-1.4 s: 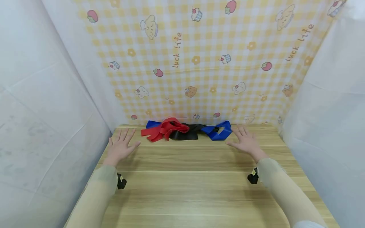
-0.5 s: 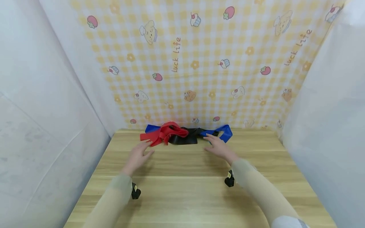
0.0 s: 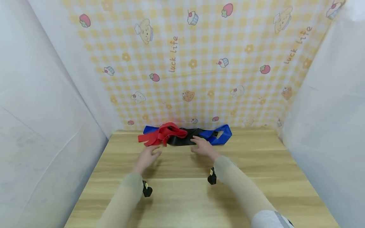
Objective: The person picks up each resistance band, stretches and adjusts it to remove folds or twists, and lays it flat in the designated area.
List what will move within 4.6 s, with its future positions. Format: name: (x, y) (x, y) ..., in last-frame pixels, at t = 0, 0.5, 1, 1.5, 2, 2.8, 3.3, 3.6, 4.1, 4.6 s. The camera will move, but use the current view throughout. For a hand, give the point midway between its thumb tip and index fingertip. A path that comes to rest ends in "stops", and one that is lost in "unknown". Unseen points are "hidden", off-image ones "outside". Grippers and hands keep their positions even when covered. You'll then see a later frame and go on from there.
red resistance band: (167, 130) (167, 130) (167, 130) (168, 129) (171, 128) (181, 123) (186, 132) (189, 138) (193, 159) (196, 172)
left hand: (159, 150) (164, 149) (165, 149) (164, 146) (160, 134) (162, 126) (163, 131) (164, 137) (166, 153) (164, 166)
right hand: (189, 146) (181, 145) (180, 145) (180, 142) (179, 131) (188, 122) (196, 134) (200, 139) (204, 159) (211, 171)

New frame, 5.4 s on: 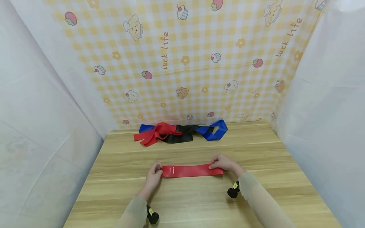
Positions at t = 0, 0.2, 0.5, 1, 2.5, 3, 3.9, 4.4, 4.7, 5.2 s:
red resistance band: (192, 170) (192, 171) (192, 172) (192, 172) (191, 169) (187, 164) (180, 162) (175, 163) (172, 163) (170, 163)
left hand: (159, 171) (160, 171) (161, 171) (162, 169) (160, 170) (158, 174) (159, 181) (159, 188) (159, 190) (159, 192)
right hand: (208, 168) (208, 168) (210, 169) (214, 169) (221, 163) (210, 150) (196, 140) (186, 137) (181, 136) (177, 135)

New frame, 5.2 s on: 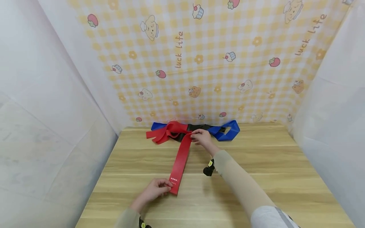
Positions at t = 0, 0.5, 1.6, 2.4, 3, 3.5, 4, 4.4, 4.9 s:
red resistance band: (181, 161) (177, 163) (172, 168) (172, 169) stops
left hand: (169, 189) (169, 190) (168, 193) (167, 195) (168, 197) (168, 197) (168, 197) (166, 196) (166, 199)
right hand: (189, 135) (183, 136) (174, 143) (172, 147) (172, 147) (171, 147) (171, 147) (169, 154) (171, 158)

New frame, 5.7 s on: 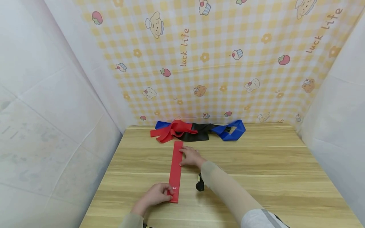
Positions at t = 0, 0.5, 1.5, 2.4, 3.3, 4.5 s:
red resistance band: (177, 127) (177, 127) (177, 127) (178, 127) (175, 130) (192, 153)
left hand: (170, 199) (169, 195) (156, 145) (159, 144) (148, 132) (159, 152)
right hand: (177, 158) (179, 150) (194, 133) (193, 133) (196, 123) (221, 153)

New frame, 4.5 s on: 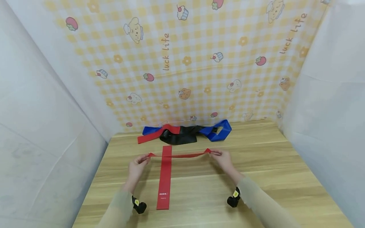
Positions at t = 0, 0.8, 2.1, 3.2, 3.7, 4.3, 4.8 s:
red resistance band: (180, 156) (185, 161) (189, 166) (189, 174) (189, 175) (187, 173) (184, 171)
left hand: (146, 158) (151, 165) (153, 169) (156, 176) (156, 177) (154, 178) (157, 186)
right hand: (208, 154) (213, 157) (218, 162) (216, 166) (216, 170) (215, 167) (208, 150)

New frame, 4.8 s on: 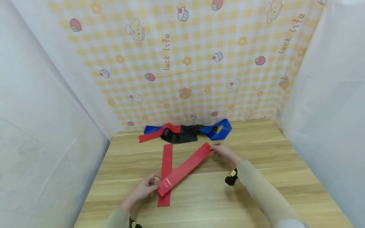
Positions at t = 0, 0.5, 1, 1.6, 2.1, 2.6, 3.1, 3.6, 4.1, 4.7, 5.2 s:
red resistance band: (185, 168) (185, 170) (184, 171) (183, 173) (182, 173) (180, 173) stops
left hand: (158, 184) (165, 194) (169, 199) (173, 203) (172, 205) (172, 205) (173, 203) stops
right hand: (208, 149) (201, 143) (195, 142) (190, 142) (186, 141) (184, 142) (182, 142) (178, 144) stops

